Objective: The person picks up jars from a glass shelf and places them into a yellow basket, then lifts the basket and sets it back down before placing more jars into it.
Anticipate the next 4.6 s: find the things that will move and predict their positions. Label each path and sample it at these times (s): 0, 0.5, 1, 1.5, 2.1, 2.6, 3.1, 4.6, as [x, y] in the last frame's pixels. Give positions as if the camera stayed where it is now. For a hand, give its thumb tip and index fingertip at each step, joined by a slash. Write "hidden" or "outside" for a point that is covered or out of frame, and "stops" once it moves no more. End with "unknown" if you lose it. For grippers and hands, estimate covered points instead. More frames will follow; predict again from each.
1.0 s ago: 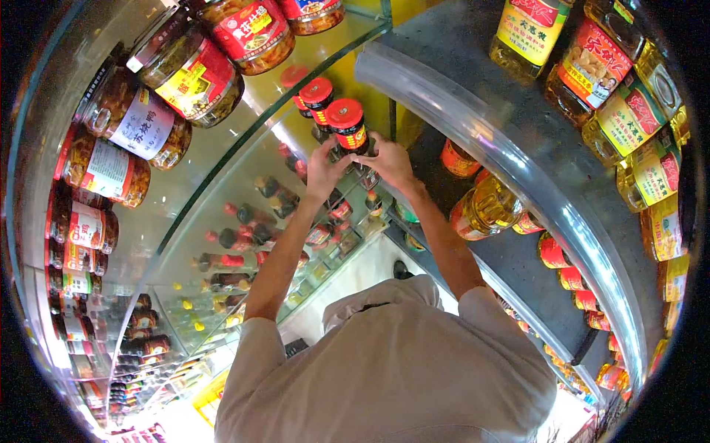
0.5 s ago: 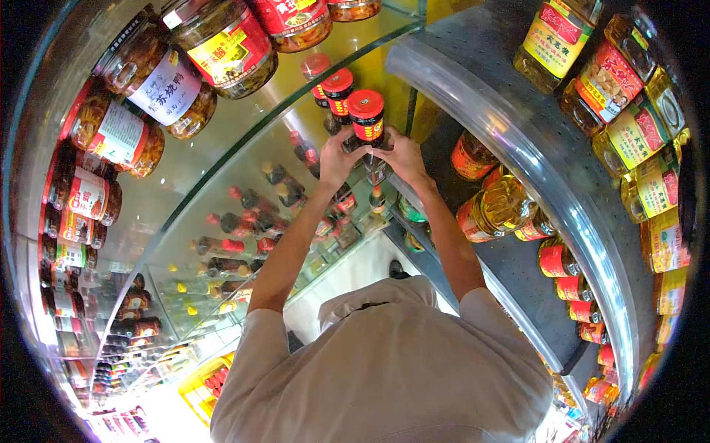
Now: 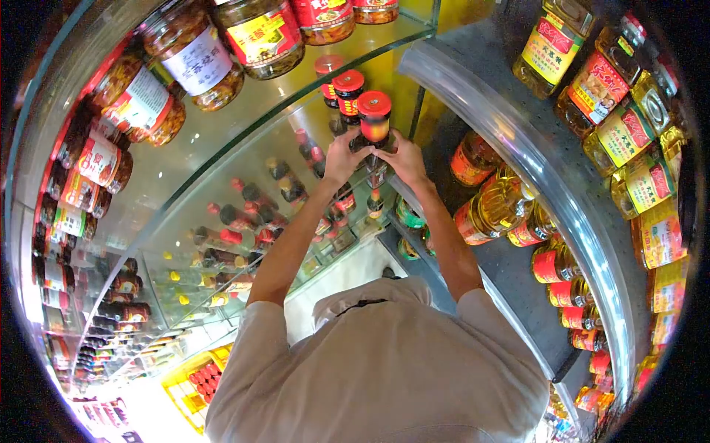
dark sauce jar with red lid: hidden hidden hidden [210, 401] [210, 401] [210, 401] [214, 400] [221, 429]
left hand: [372, 149]/[362, 130] [309, 259]/[304, 266] [335, 344]/[331, 342] [315, 398]/[315, 392] outside/[272, 440] [207, 423]/[203, 419] [217, 403]/[211, 394] [230, 441]/[223, 425]
right hand: [372, 151]/[388, 136] [391, 240]/[397, 248] [335, 341]/[330, 335] [323, 407]/[327, 409] outside [216, 426]/[220, 423] [217, 405]/[212, 395] outside/[235, 433]

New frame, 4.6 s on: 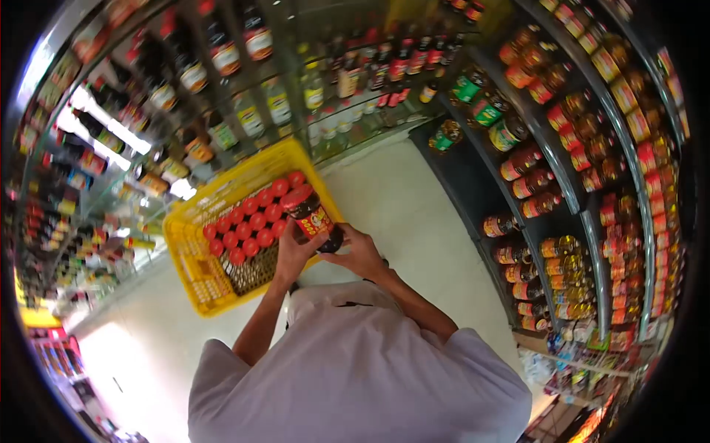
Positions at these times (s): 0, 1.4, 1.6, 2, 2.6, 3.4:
dark sauce jar with red lid: [311, 217] [449, 9] outside outside stops
left hand: [326, 234]/[312, 213] [457, 22]/[445, 9] [450, 9]/outside [443, 5]/outside [438, 6]/outside [434, 5]/outside
right hand: [323, 255]/[332, 223] [447, 26]/[458, 17] [446, 14]/[454, 7] [437, 12]/[444, 5] stops

